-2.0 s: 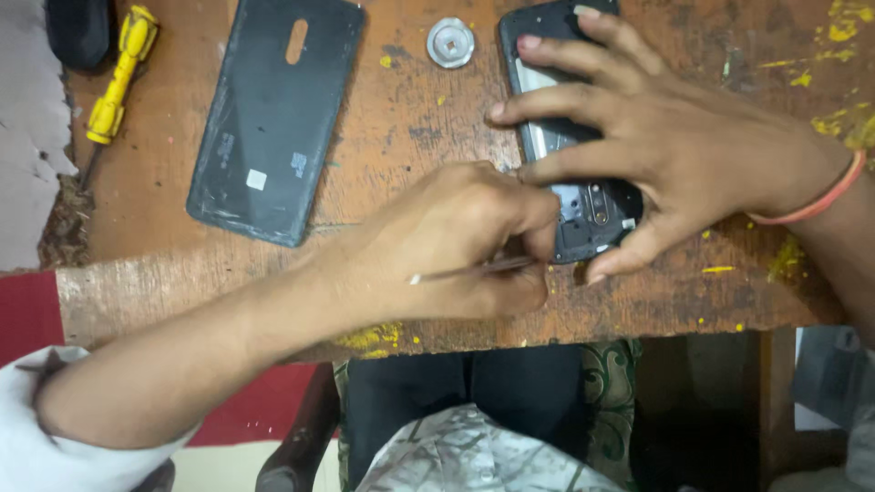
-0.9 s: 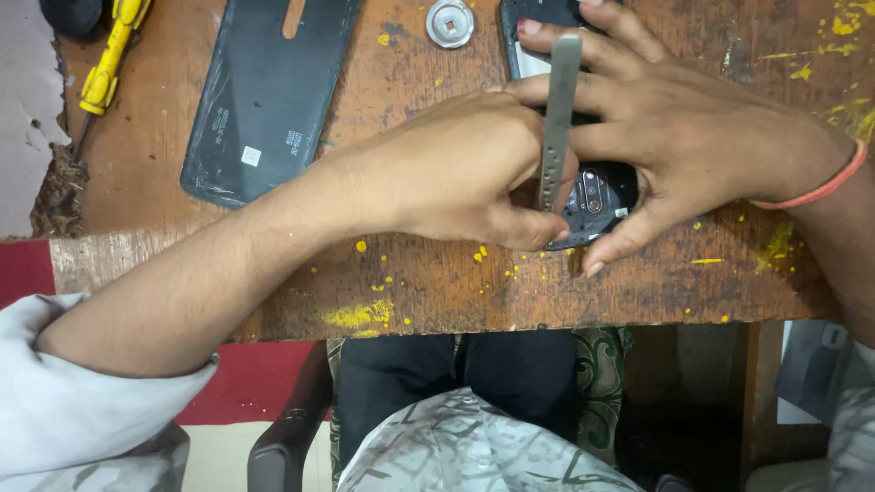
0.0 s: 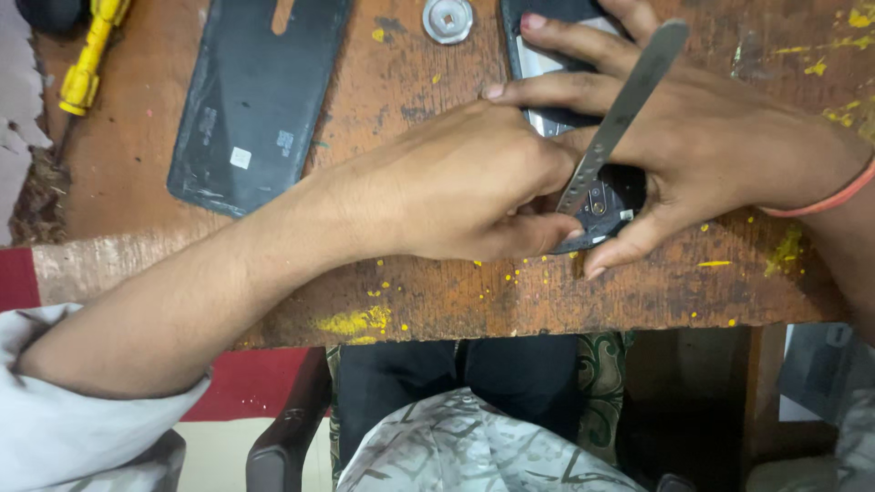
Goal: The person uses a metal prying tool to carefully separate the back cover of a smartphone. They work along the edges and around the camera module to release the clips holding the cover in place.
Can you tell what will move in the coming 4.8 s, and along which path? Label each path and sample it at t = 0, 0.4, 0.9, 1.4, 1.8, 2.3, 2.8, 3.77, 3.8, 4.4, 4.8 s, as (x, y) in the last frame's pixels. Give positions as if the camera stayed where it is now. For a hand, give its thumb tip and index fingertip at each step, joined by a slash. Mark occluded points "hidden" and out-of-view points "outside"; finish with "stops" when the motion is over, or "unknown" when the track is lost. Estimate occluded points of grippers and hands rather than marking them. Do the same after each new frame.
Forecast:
metal tweezers: (611, 130) (618, 157) (621, 186) (591, 182) (595, 167) (587, 156) (574, 178) (561, 183) (559, 179) (590, 183) (567, 200)
left hand: (567, 240)/(512, 214) (568, 248)/(509, 230) (555, 250)/(538, 239) (557, 252)/(537, 238) (555, 253)/(525, 241) (569, 260)/(549, 245) (560, 258)/(531, 258) (574, 260)/(571, 249) (575, 260)/(574, 248) (572, 268)/(569, 257) (577, 266)/(566, 254)
right hand: (609, 290)/(540, 180) (617, 296)/(548, 191) (613, 291)/(565, 207) (618, 293)/(552, 196) (618, 295)/(544, 190) (619, 297)/(533, 193) (616, 296)/(555, 196) (614, 298)/(564, 203) (614, 297)/(566, 205) (619, 291)/(581, 213) (615, 288)/(531, 177)

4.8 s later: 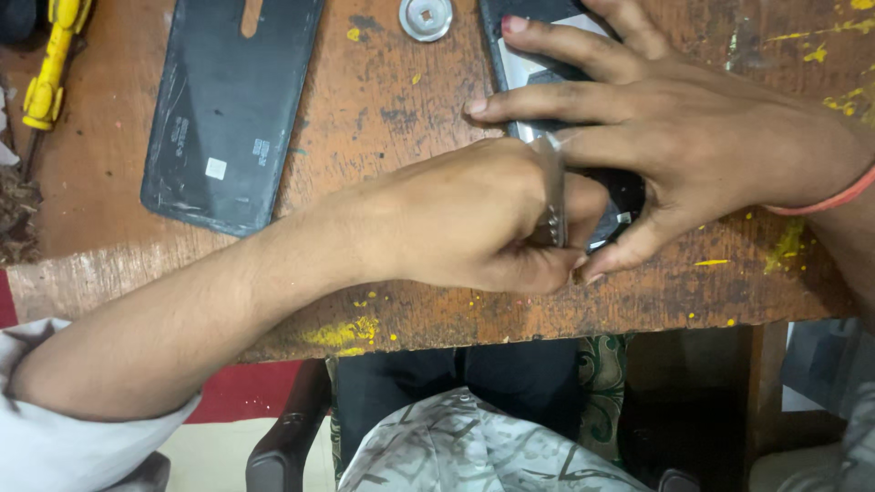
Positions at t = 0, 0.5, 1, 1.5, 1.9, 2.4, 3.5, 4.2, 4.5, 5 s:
metal tweezers: (555, 202) (558, 179) (534, 209) (510, 239) (530, 221) (535, 216) (511, 236) (500, 252) (492, 246) (501, 252)
left hand: (567, 269)/(555, 257) (553, 263)/(541, 252) (555, 265)/(544, 255) (558, 274)/(545, 261) (567, 271)/(559, 260) (569, 264)/(562, 254) (546, 279)/(530, 270) (543, 287)/(526, 274) (545, 282)/(529, 271) (538, 284)/(517, 271)
right hand: (607, 289)/(519, 179) (607, 290)/(514, 185) (602, 293)/(518, 185) (597, 293)/(499, 179) (599, 290)/(508, 178) (604, 295)/(506, 182) (608, 302)/(514, 181) (608, 295)/(520, 176) stops

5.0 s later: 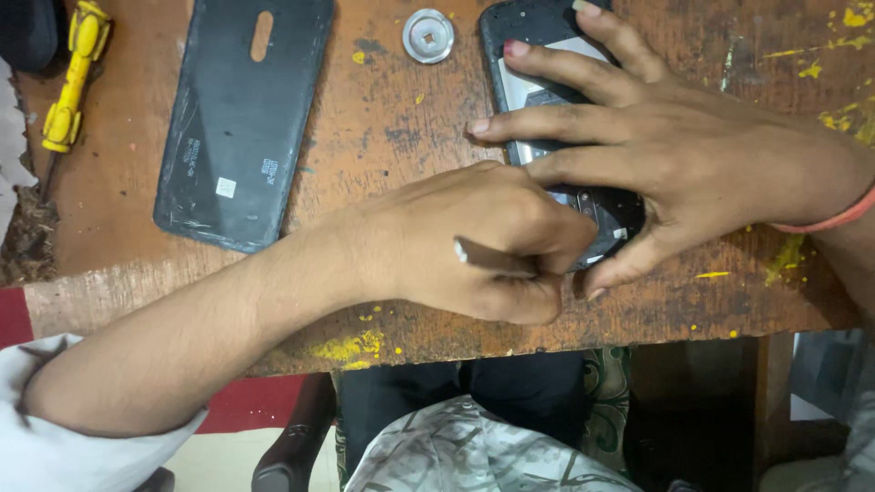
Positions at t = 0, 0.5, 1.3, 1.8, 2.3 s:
metal tweezers: (502, 262) (501, 250) (443, 186) (462, 176) (474, 167)
left hand: (538, 295)/(517, 281) (531, 297)/(504, 278) (552, 147)/(552, 125) (539, 150)/(547, 129) (537, 152)/(534, 139)
right hand: (606, 305)/(522, 194) (604, 307)/(522, 203) (555, 292)/(543, 263) (545, 290)/(568, 283) (525, 291)/(539, 278)

